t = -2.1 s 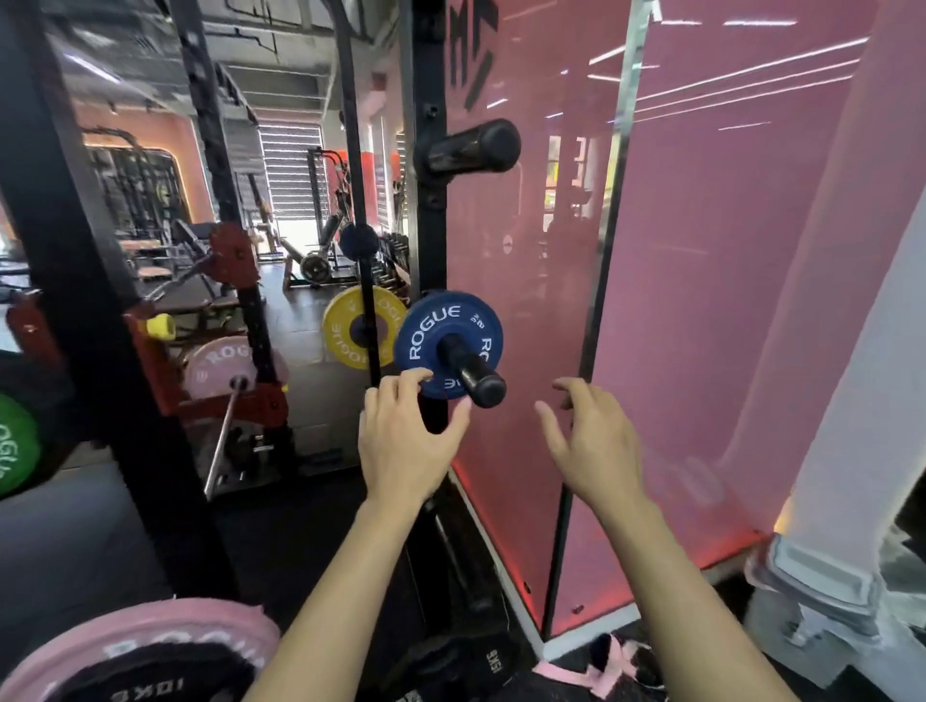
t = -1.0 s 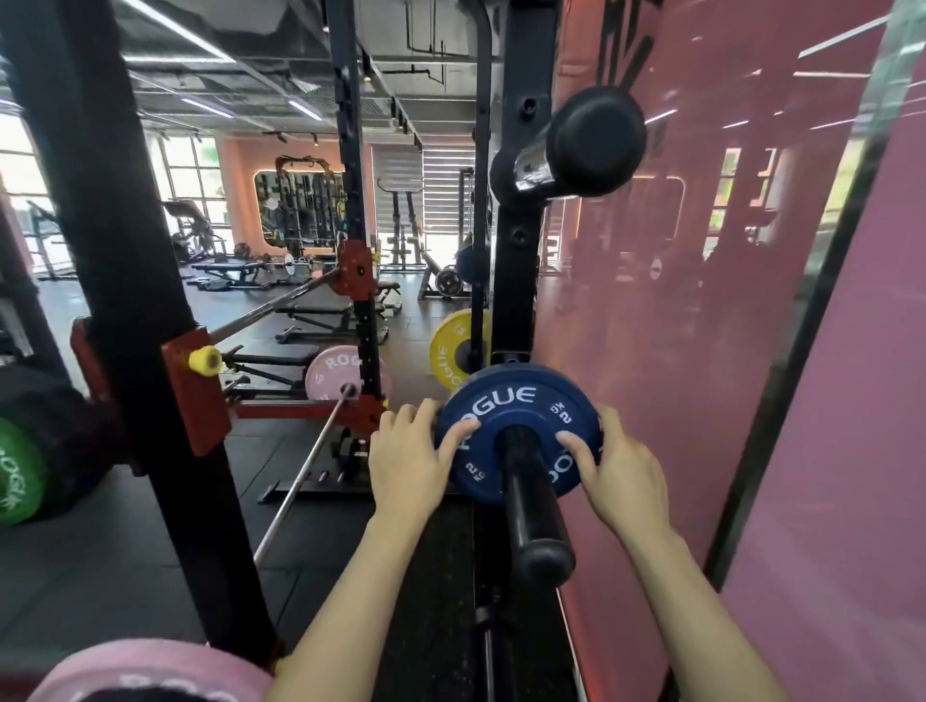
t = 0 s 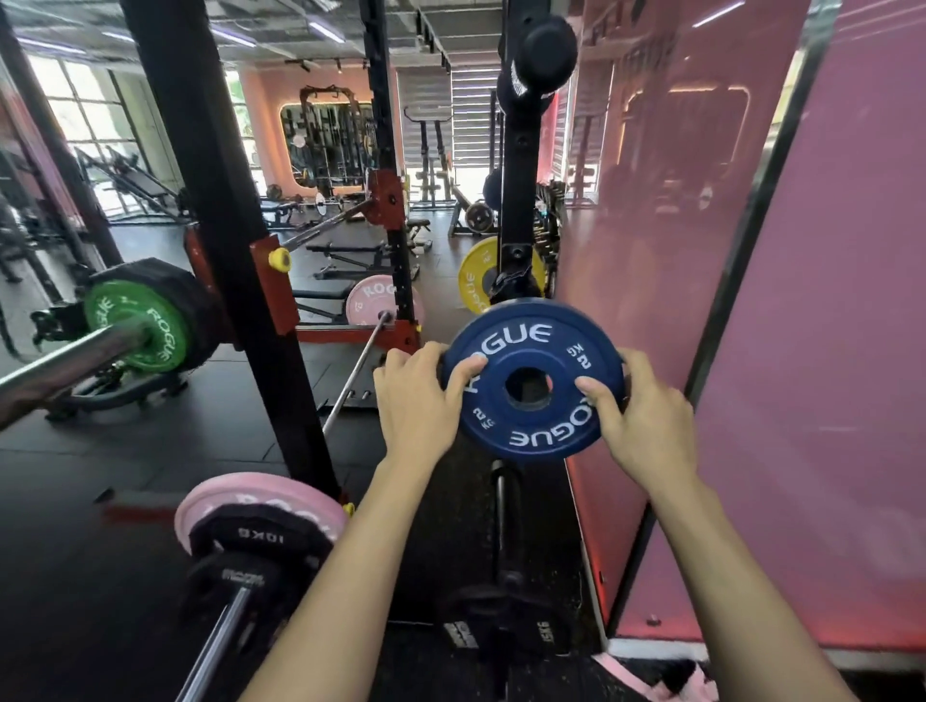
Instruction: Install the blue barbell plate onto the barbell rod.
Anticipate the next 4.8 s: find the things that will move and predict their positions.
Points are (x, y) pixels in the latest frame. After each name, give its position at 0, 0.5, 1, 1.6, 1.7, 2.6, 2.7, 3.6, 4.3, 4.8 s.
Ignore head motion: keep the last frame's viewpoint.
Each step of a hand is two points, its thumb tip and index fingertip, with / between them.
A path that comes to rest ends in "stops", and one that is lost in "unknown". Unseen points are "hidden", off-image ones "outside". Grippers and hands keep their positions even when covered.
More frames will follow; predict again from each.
blue Rogue 2 kg plate: (531, 381) (286, 558) outside outside outside outside outside (119, 324) (87, 331) (87, 331)
left hand: (477, 356)/(450, 371) (174, 543)/(165, 550) outside outside outside outside outside (78, 318)/(77, 321) outside outside
right hand: (585, 380)/(614, 357) (349, 557)/(406, 489) outside outside outside outside outside (132, 316)/(195, 294) (10, 369)/(77, 348) outside

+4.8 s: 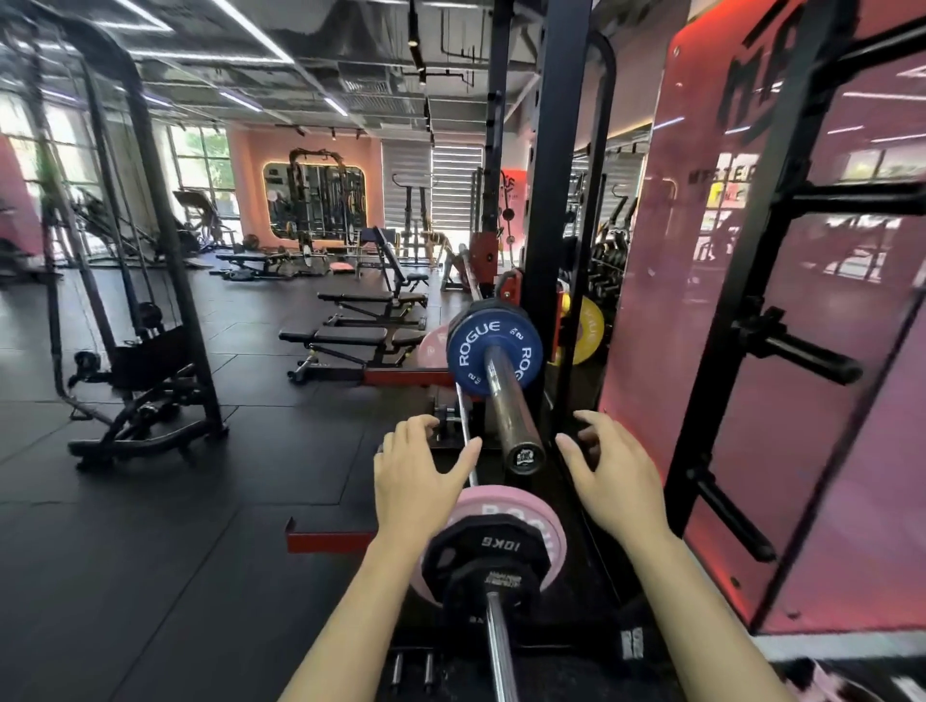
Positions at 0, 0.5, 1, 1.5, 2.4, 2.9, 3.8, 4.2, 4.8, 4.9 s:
left hand: (475, 439)/(437, 423) (481, 535)/(429, 505) (261, 495)/(227, 474) (101, 388)/(80, 380) (136, 293)/(125, 290) (196, 269)/(194, 268) (287, 243)/(287, 242) (330, 246)/(331, 246) (384, 240)/(385, 240) (391, 240)/(392, 241)
right hand: (565, 437)/(578, 414) (576, 525)/(589, 485) (330, 490)/(349, 454) (177, 387)/(200, 365) (171, 296)/(186, 288) (217, 273)/(229, 268) (298, 246)/(307, 243) (340, 248)/(348, 245) (392, 242)/(399, 240) (399, 243)/(406, 241)

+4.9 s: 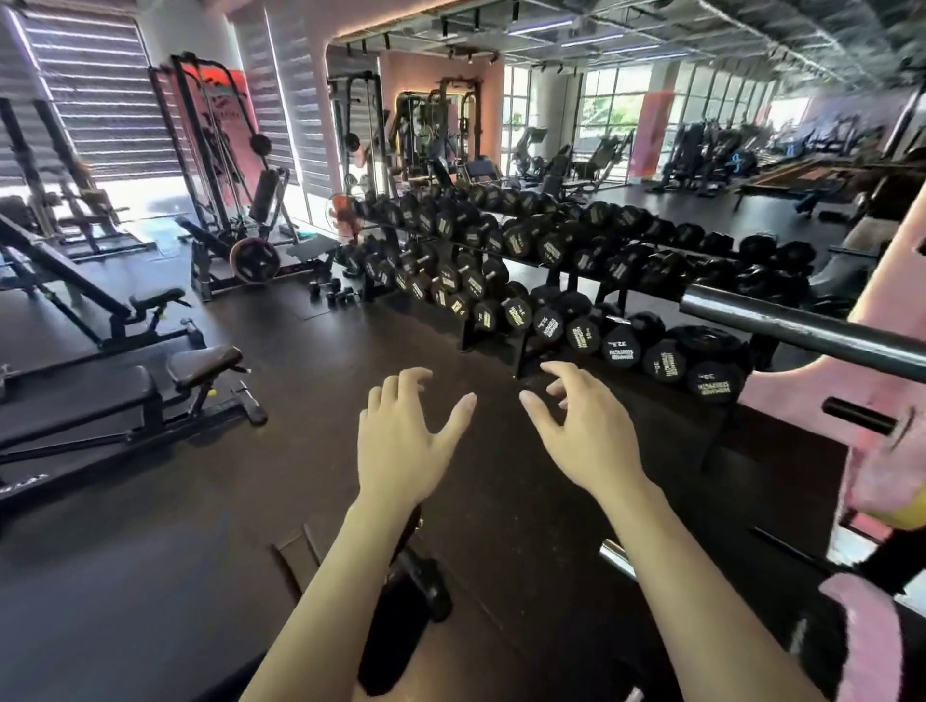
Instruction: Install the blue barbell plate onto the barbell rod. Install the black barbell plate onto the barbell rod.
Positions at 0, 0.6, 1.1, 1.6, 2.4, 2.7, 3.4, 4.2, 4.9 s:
black Hammer Strength 2.5 kg plate: hidden outside outside outside outside outside outside outside (758, 240)
left hand: (470, 395)/(432, 376) (511, 272)/(498, 266) (607, 237)/(598, 234) (705, 226)/(711, 227) (850, 221)/(867, 221) (904, 223)/(924, 227) outside (924, 240)/outside (773, 234)/(793, 223)
right hand: (527, 393)/(543, 362) (545, 278)/(561, 267) (633, 241)/(651, 235) (735, 236)/(755, 235) (874, 234)/(903, 233) outside outside (922, 229)/(925, 235) (731, 224)/(729, 226)

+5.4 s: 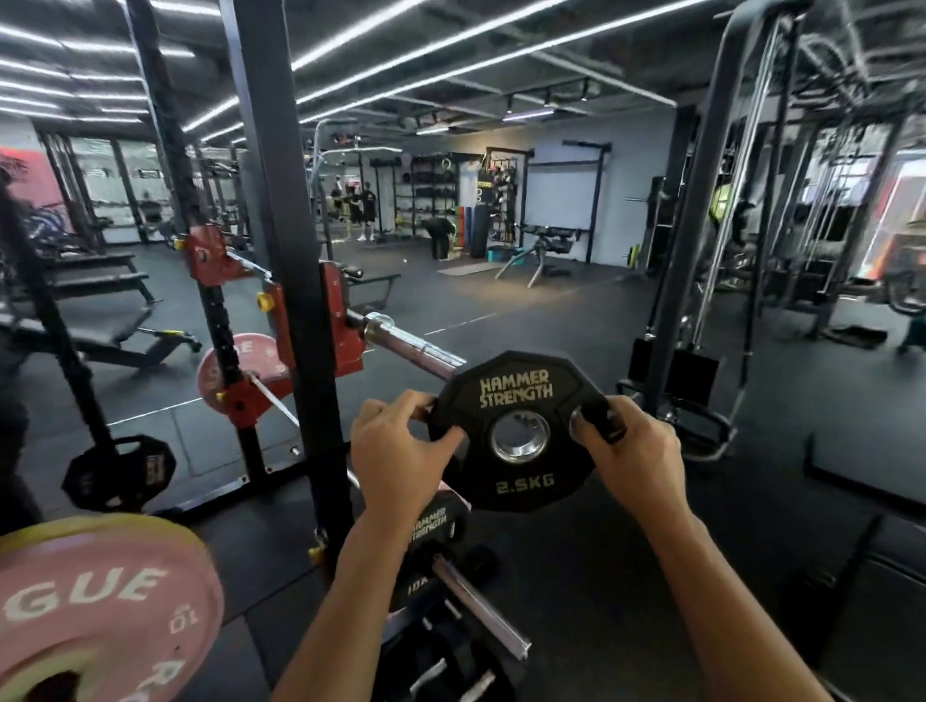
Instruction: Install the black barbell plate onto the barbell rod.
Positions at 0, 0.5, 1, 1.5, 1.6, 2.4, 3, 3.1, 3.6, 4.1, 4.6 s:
black Hammer Strength 2.5 kg plate: (519, 431) (535, 416) (501, 403) (492, 397) (488, 398) (396, 345) (377, 339) stops
left hand: (459, 427)/(435, 408) (499, 419)/(478, 403) (485, 414)/(471, 407) (509, 390)/(444, 383) (503, 386)/(436, 383) (391, 327)/(340, 326) (372, 321)/(333, 316) (376, 324)/(337, 319) (441, 341)/(401, 331) (523, 388)/(476, 380) (293, 633)/(195, 642)
right hand: (580, 416)/(590, 411) (581, 397)/(586, 392) (551, 380)/(549, 366) (537, 375)/(536, 344) (530, 372)/(528, 344) (421, 327)/(438, 304) (402, 317)/(420, 296) (407, 317)/(424, 299) (482, 327)/(485, 306) (551, 367)/(545, 344) (407, 504)/(406, 450)

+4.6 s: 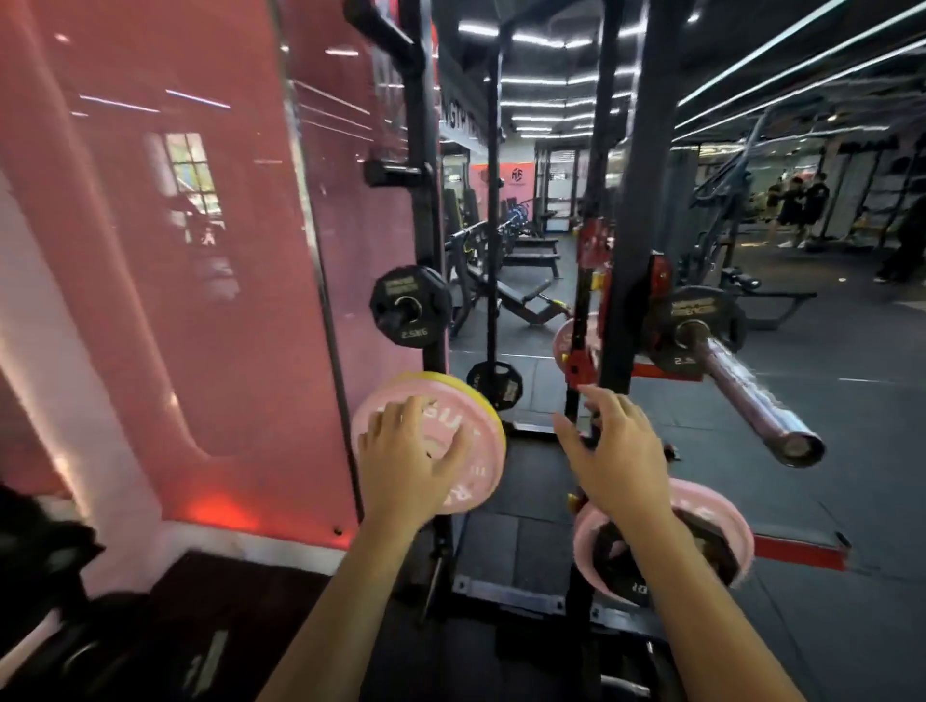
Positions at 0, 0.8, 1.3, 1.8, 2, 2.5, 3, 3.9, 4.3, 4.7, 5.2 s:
black Hammer Strength 2.5 kg plate: (408, 307) (408, 307) (408, 307) (406, 310) (407, 309) (403, 313) (393, 328) (483, 461) (629, 535) (746, 496) (794, 454)
left hand: (461, 427)/(432, 411) (322, 348)/(302, 337) (353, 314)/(338, 309) (377, 300)/(365, 297) (379, 303)/(367, 303) (368, 315)/(362, 307) (359, 328)/(348, 316) (430, 433)/(434, 411) (571, 485)/(564, 452) (677, 453)/(667, 420) (736, 417)/(718, 400)
right hand: (555, 416)/(580, 389) (382, 337)/(398, 323) (404, 311)/(424, 302) (409, 299)/(437, 293) (410, 298)/(438, 294) (419, 301)/(431, 292) (410, 311)/(420, 305) (538, 474)/(555, 467) (719, 565)/(745, 564) (854, 519)/(879, 512) (898, 465)/(920, 456)

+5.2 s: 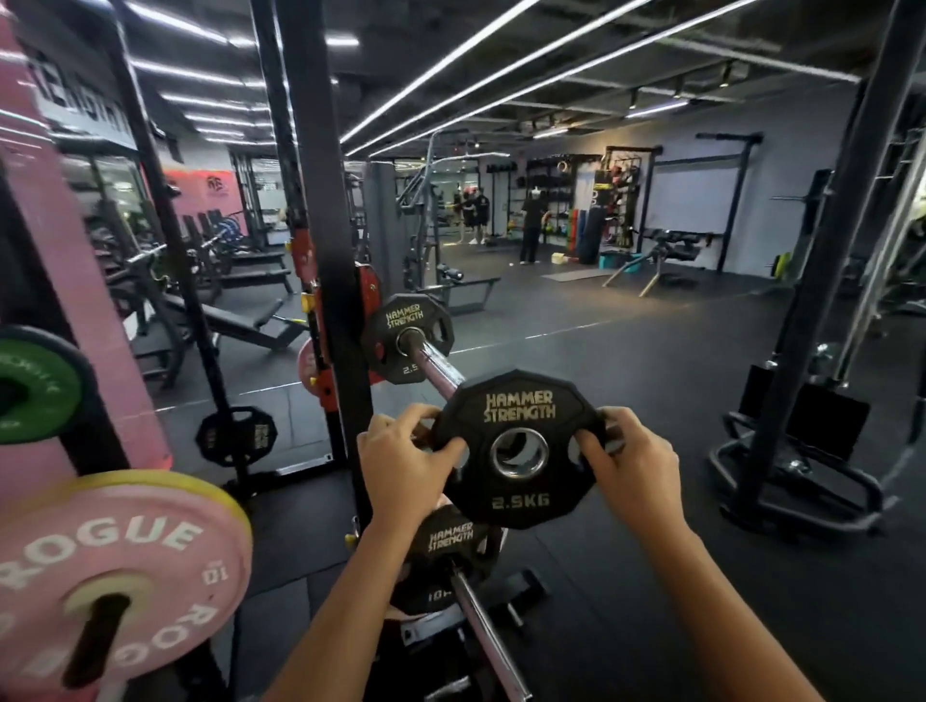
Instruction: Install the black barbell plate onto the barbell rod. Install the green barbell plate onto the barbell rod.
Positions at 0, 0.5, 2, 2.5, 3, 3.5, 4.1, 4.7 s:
black Hammer Strength 2.5 kg plate: (518, 450) (508, 444) (451, 382) (418, 346) (414, 341) stops
left hand: (465, 434)/(447, 419) (462, 443)/(444, 427) (435, 380)/(375, 374) (400, 341)/(352, 335) (399, 336)/(352, 329) (438, 368)/(391, 365) (456, 427)/(403, 417) outside
right hand: (585, 432)/(594, 419) (562, 420)/(568, 408) (480, 366)/(501, 346) (438, 331)/(461, 316) (436, 327)/(459, 314) (490, 359)/(503, 341) (511, 416)/(521, 388) outside

